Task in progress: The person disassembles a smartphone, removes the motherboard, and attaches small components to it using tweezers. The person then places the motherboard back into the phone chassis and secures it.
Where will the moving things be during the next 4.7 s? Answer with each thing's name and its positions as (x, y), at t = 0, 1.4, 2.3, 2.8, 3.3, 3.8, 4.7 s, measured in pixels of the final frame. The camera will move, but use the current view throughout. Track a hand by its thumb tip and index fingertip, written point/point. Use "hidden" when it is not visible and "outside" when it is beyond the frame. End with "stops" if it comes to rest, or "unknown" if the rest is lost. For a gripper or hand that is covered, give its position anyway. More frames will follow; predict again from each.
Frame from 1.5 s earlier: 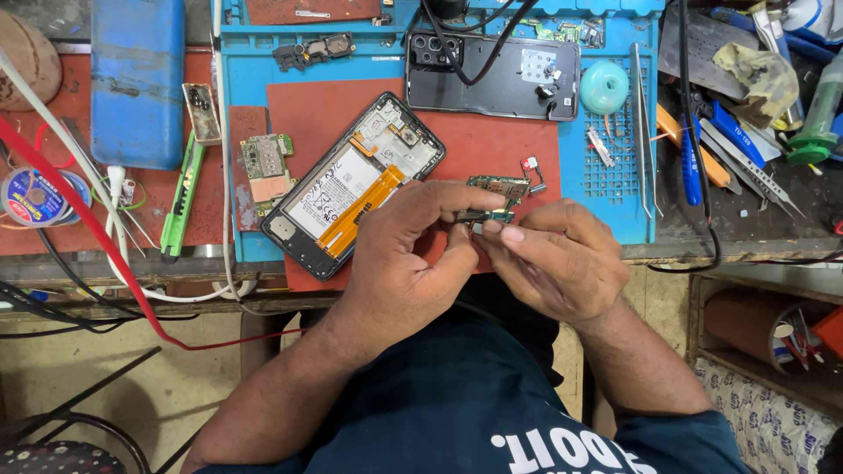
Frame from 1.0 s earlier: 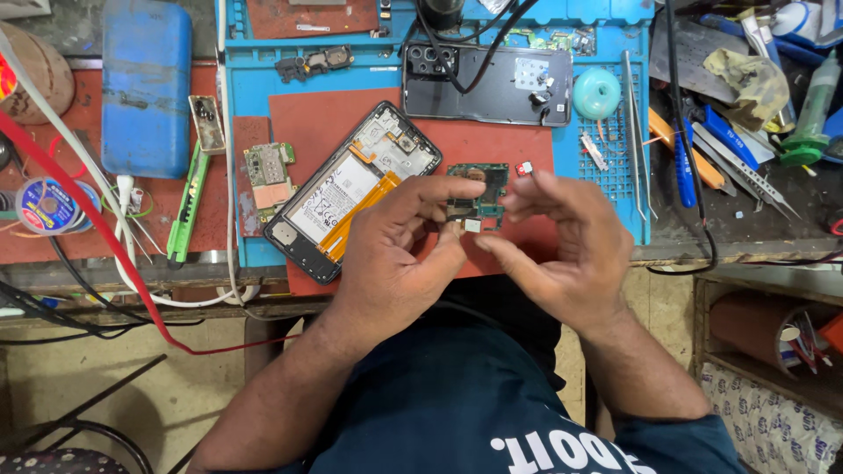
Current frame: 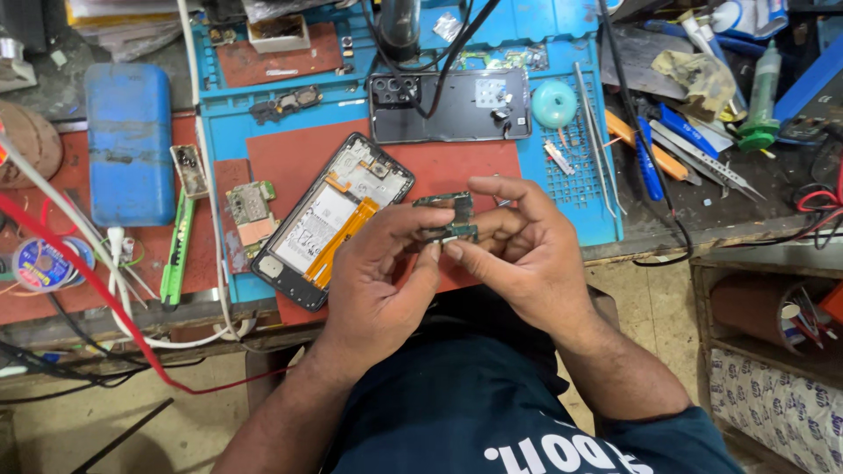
green phone motherboard: (445, 219) (444, 239) (437, 227) (440, 244) (436, 242) (432, 241) (471, 252)
small square camera module: (506, 126) (506, 126) (503, 121) (499, 196) (481, 223) (466, 225) (480, 249)
left hand: (434, 253)/(444, 214) (451, 253)/(444, 205) (438, 242)/(439, 197) (447, 242)/(456, 217) (448, 236)/(452, 210) (447, 233)/(452, 213) (469, 264)/(462, 247)
right hand: (460, 250)/(474, 181) (526, 123)/(535, 98) (510, 128)/(509, 101) (513, 208)/(521, 192) (487, 236)/(499, 216) (466, 233)/(480, 216) (490, 266)/(514, 215)

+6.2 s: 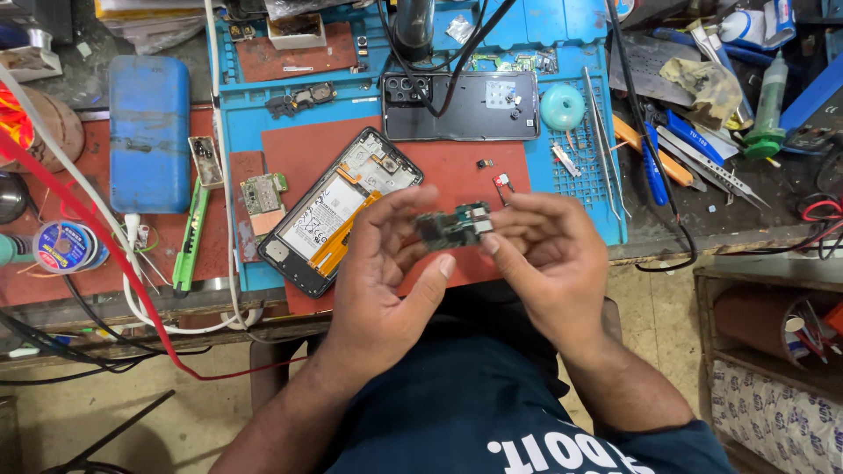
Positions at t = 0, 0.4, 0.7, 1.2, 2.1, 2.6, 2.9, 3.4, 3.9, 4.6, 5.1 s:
green phone motherboard: (453, 226) (432, 242) (424, 250) (420, 241) (457, 235) (460, 236) (452, 237) (450, 245) stops
tiny black camera module: (483, 163) (483, 163) (483, 163) (471, 168) (490, 230) (489, 230) (469, 232) (471, 237) hidden hidden hidden
left hand: (445, 270)/(416, 194) (422, 288)/(412, 187) (431, 274)/(406, 190) (422, 259)/(413, 204) (452, 240)/(456, 216) (455, 239)/(454, 219) (455, 244)/(456, 226) (463, 248)/(460, 233) stops
right hand: (490, 245)/(512, 198) (423, 296)/(438, 284) (511, 177)/(514, 152) (479, 177)/(478, 157) (499, 238)/(515, 228) (498, 240)/(513, 233) (486, 244)/(509, 219) (484, 250)/(505, 223) (479, 254)/(495, 238) (478, 256)/(488, 243) (478, 254)/(492, 236)

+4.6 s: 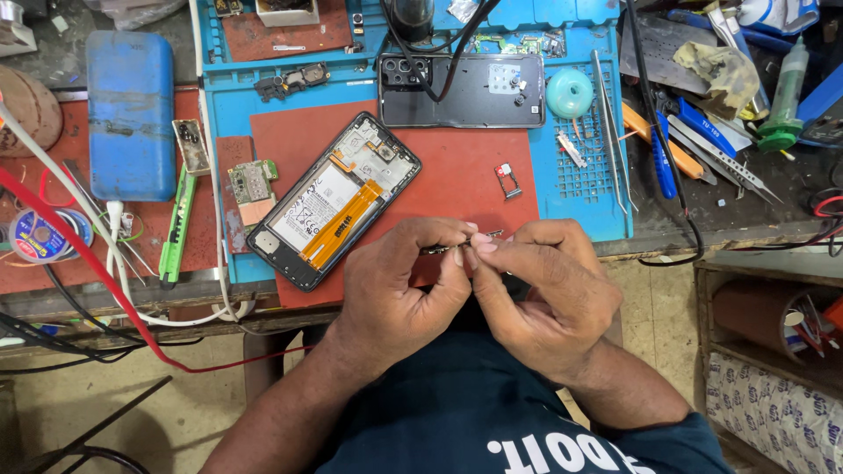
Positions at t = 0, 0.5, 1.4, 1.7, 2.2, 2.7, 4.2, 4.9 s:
green phone motherboard: (456, 244) (450, 243) (447, 214) (447, 210) (465, 237) (470, 246) stops
small camera module with silver flex connector: (520, 84) (520, 84) (512, 81) (510, 80) (519, 231) (511, 241) (505, 241) (502, 241)
left hand: (464, 251)/(458, 233) (458, 249)/(451, 232) (448, 243)/(434, 174) (442, 240)/(434, 174) (456, 248)/(442, 163) (454, 249)/(458, 205) (455, 257)/(460, 208) (455, 258)/(460, 210)
right hand: (474, 254)/(485, 242) (475, 252)/(490, 235) (498, 58)/(493, 33) (500, 68)/(504, 32) (535, 233)/(546, 212) (527, 252)/(540, 233) (522, 248)/(532, 227) (517, 246)/(525, 226)

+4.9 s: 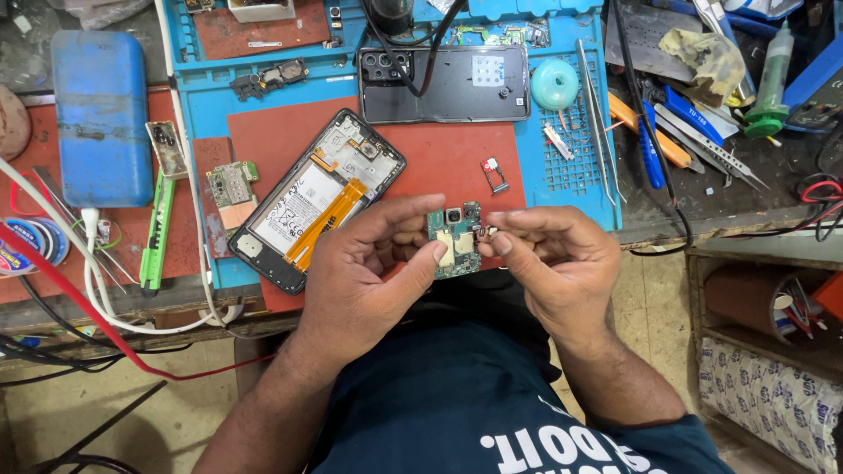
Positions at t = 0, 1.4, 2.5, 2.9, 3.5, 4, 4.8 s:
green phone motherboard: (454, 240) (445, 236) (448, 235) (440, 224) (448, 230) (447, 231) (454, 236)
left hand: (439, 253)/(442, 203) (430, 248)/(429, 200) (431, 249)/(427, 199) (425, 242)/(411, 193) (433, 248)/(426, 197) (432, 249)/(428, 199) (438, 251)/(437, 203)
right hand: (502, 238)/(510, 217) (502, 245)/(533, 206) (501, 239)/(533, 181) (499, 223)/(503, 180) (514, 93)/(504, 64) (525, 101)/(517, 69) (506, 233)/(502, 212)

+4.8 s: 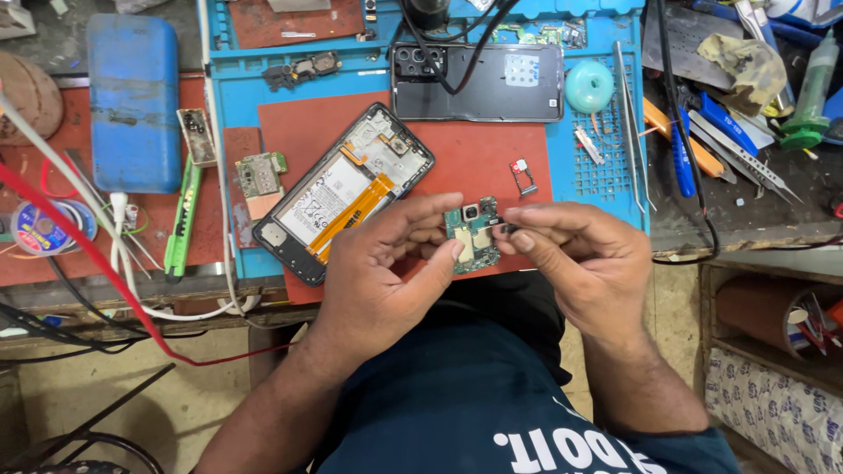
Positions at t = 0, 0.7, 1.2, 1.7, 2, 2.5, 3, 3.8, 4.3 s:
right hand: (524, 235)/(522, 213) (522, 248)/(533, 233) (524, 244)/(558, 201) (524, 242)/(558, 198) (523, 241)/(558, 198) (521, 240)/(561, 194) (520, 242)/(562, 189) (521, 242)/(562, 185) (528, 241)/(554, 215)

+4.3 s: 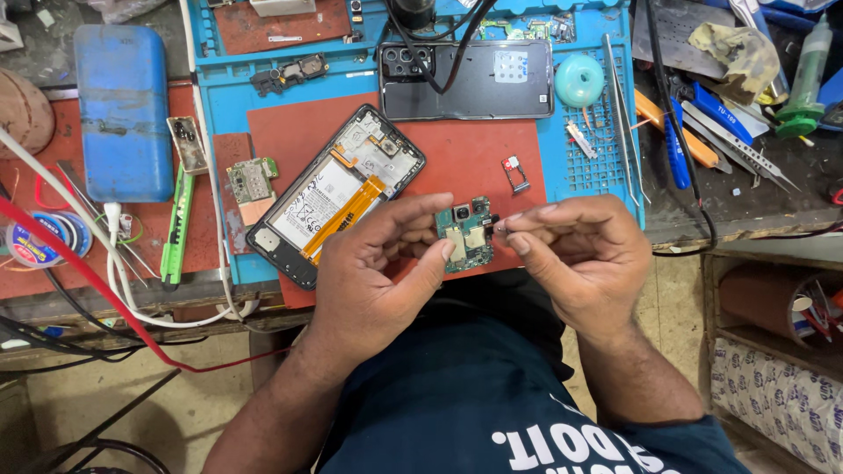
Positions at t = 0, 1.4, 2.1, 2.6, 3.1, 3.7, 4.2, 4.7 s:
green phone motherboard: (465, 234) (465, 232) (469, 233) (470, 234) (471, 229) (447, 230) (457, 254) (454, 261)
small camera module with silver flex connector: (498, 228) (470, 232) (475, 234) (476, 234) (479, 226) (481, 219) (521, 218) (482, 248)
left hand: (446, 250)/(446, 202) (462, 235)/(461, 205) (467, 237)/(463, 208) (470, 236)/(466, 205) (466, 230)/(450, 183) (439, 230)/(415, 182) (450, 255)/(467, 218) (465, 254)/(477, 211)
right hand: (523, 239)/(548, 212) (482, 236)/(532, 209) (482, 240)/(549, 212) (482, 237)/(539, 221) (495, 248)/(574, 195) (497, 225)/(509, 185) (535, 227)/(557, 185) (495, 253)/(516, 211)

